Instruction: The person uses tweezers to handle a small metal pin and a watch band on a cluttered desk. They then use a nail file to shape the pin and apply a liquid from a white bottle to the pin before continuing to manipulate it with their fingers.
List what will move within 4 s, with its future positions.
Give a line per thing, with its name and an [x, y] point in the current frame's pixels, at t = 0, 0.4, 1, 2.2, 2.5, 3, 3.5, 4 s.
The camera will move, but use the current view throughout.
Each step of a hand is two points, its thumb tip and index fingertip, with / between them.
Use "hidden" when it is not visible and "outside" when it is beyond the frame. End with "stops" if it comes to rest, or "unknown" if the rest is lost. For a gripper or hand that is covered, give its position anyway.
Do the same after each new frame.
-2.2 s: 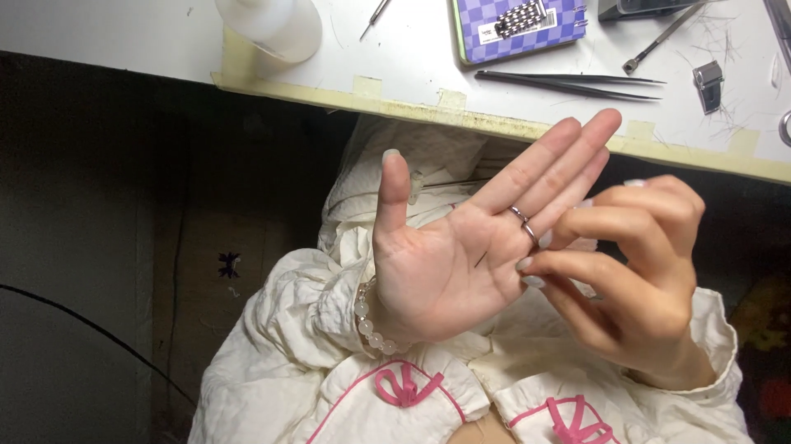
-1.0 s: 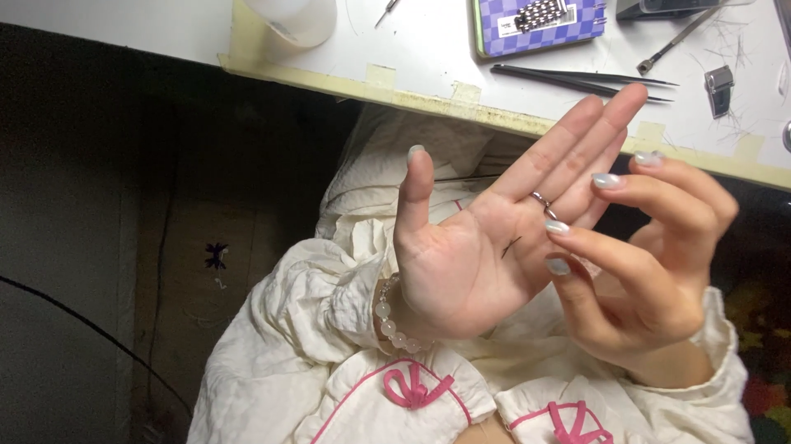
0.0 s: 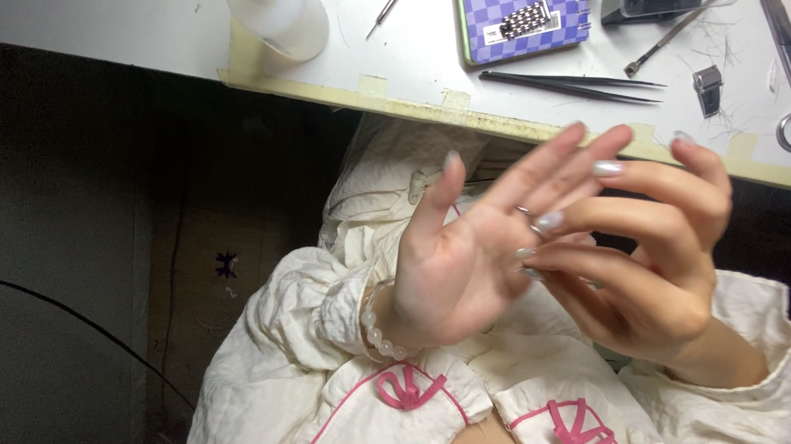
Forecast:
small metal pin: [520, 268] [546, 293] hidden [539, 346] [540, 348] [542, 346] [542, 328] hidden
left hand: [460, 160]/[585, 133] [541, 302]/[570, 280] [543, 301]/[572, 285] [541, 361]/[558, 334] [539, 356]/[563, 328] [542, 355]/[567, 328] [536, 359]/[549, 291] [537, 316]/[536, 308]
right hand: [533, 264]/[534, 252] [574, 290]/[559, 277] [563, 293]/[552, 282] [593, 345]/[580, 354] [575, 339]/[582, 346] [584, 332]/[564, 332] [575, 303]/[566, 319] [563, 305]/[548, 302]

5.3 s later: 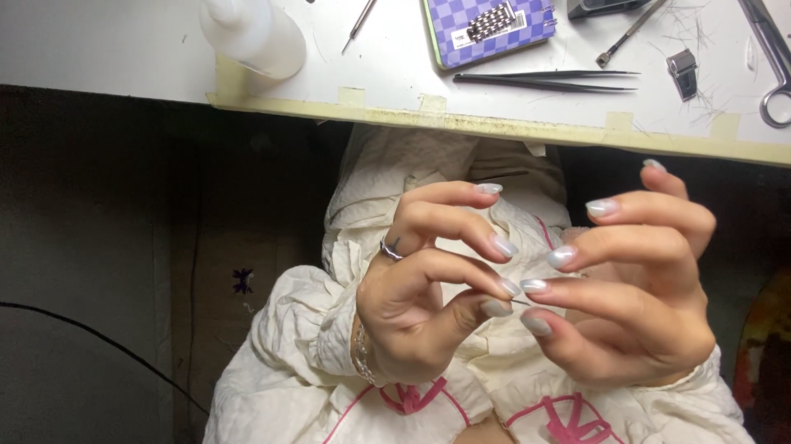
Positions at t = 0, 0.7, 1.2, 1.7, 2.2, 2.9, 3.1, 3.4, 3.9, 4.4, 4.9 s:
small metal pin: [520, 302] [525, 320] [533, 318] [536, 316] [540, 321] [537, 317] [537, 313] [536, 318] [546, 325] [542, 345] [534, 345]
left hand: [500, 301]/[499, 293] [503, 322]/[509, 309] [512, 322]/[514, 310] [528, 330]/[520, 301] [546, 349]/[518, 308] [522, 328]/[511, 319] [513, 315]/[505, 322] [504, 315]/[499, 324] [531, 308]/[504, 355] [507, 342]/[506, 343] [504, 353]/[516, 339]
right hand: [535, 311]/[535, 293] [550, 330]/[541, 311] [559, 322]/[549, 302] [575, 320]/[564, 301] [572, 333]/[573, 307] [568, 314]/[545, 300] [564, 306]/[543, 296] [565, 311]/[546, 302] [571, 322]/[548, 311] [567, 347]/[558, 322] [556, 359]/[554, 345]

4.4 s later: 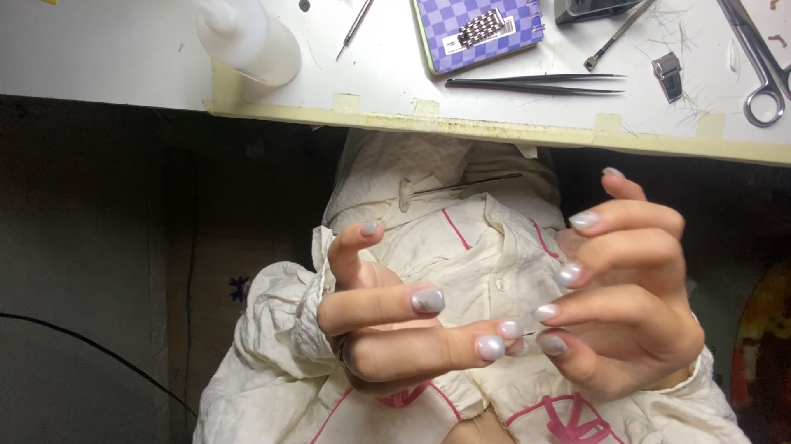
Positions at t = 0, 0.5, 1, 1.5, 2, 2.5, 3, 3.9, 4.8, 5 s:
small metal pin: [528, 334] [523, 337] [521, 337] [523, 331] [525, 328] [526, 332] [540, 341] [535, 351] [540, 342] [540, 347]
left hand: [494, 332]/[494, 334] [493, 345]/[504, 330] [515, 344]/[502, 330] [511, 329]/[505, 321] [513, 331]/[512, 323] [503, 337]/[510, 331] [532, 349]/[517, 333] [528, 346]/[517, 348] [529, 338]/[517, 342] [531, 339]/[518, 342]
right hand: [556, 339]/[548, 316] [544, 351]/[543, 338] [548, 350]/[542, 343] [534, 347]/[545, 337] [548, 344]/[545, 320] [539, 328]/[533, 316] [567, 341]/[557, 323] [559, 347]/[559, 329] [564, 356]/[561, 333] [568, 357]/[559, 329]

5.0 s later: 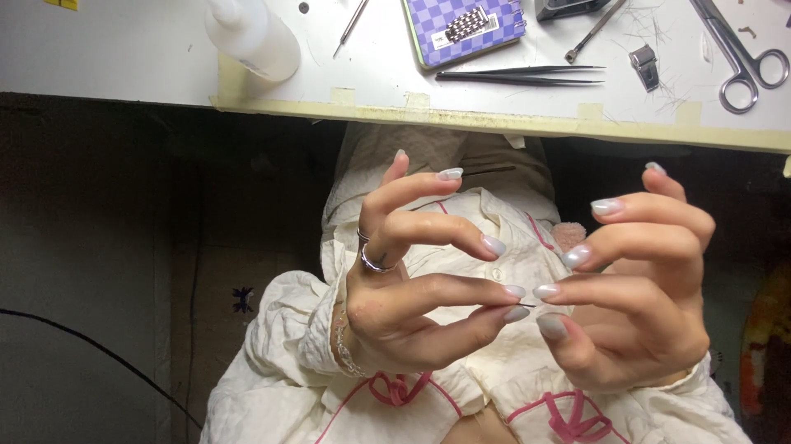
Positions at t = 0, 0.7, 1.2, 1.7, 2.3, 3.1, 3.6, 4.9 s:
small metal pin: [526, 305] [525, 289] [528, 291] [525, 296] [528, 303] stops
right hand: [553, 315]/[546, 294] [554, 288]/[540, 277] [559, 288]/[546, 280] [563, 297]/[551, 288] [566, 307]/[556, 292] [559, 314]/[550, 297] [559, 326]/[535, 301] [565, 304]/[548, 301]

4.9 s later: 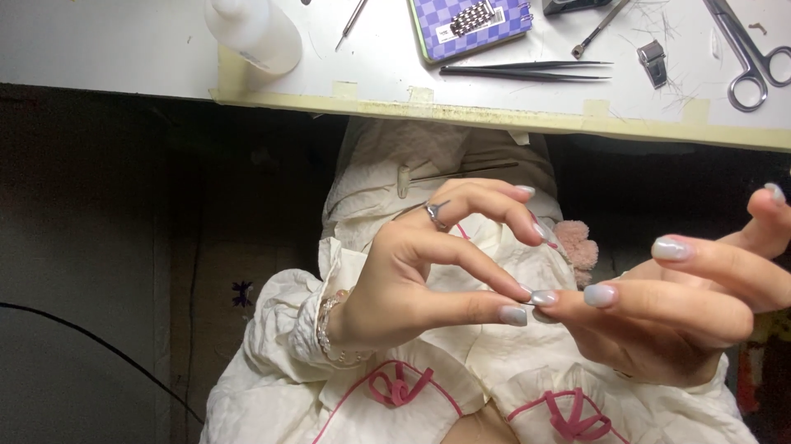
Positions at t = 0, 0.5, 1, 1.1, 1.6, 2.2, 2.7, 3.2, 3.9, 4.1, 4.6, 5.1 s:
small metal pin: [529, 303] [540, 309] [538, 308] [539, 307] hidden hidden hidden hidden [252, 89] stops
white plastic bottle with nozzle: [255, 31] [255, 31] [255, 31] [255, 31] [255, 31] [255, 31] [198, 142] [206, 141] [211, 141] stops
left hand: [524, 315]/[523, 296] [521, 311]/[518, 301] [511, 305]/[515, 303] [507, 302]/[516, 310] [422, 278]/[393, 245] [260, 62]/[171, 47] [190, 140]/[142, 101] [183, 138]/[165, 92] [191, 141]/[178, 89] [193, 142]/[181, 89] stops
right hand: [572, 305]/[554, 302] [575, 297]/[563, 302] [580, 290]/[568, 306] [578, 290]/[568, 305] [528, 238]/[531, 245] [307, 84]/[311, 89] [264, 60]/[246, 65] [264, 65]/[254, 70] [261, 75]/[258, 72] stops

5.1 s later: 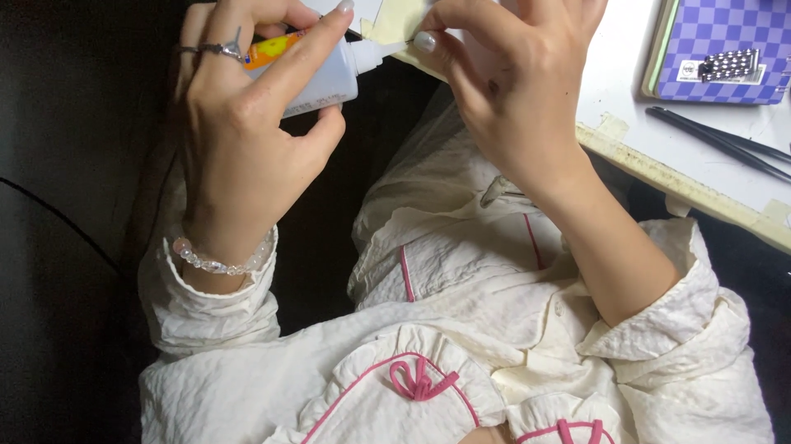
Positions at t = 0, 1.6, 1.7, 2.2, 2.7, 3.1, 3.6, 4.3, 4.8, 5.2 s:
small metal pin: [410, 42] hidden hidden [551, 339] [553, 340] [555, 336] [555, 345] [557, 349] [561, 354] [565, 335]
right hand: [428, 25]/[435, 22] [522, 227]/[507, 232] [539, 248]/[523, 245] [588, 346]/[586, 324] [590, 356]/[579, 327] [594, 356]/[587, 320] [587, 356]/[595, 321] [592, 370]/[592, 352] [589, 368]/[598, 357] [590, 348]/[602, 334]

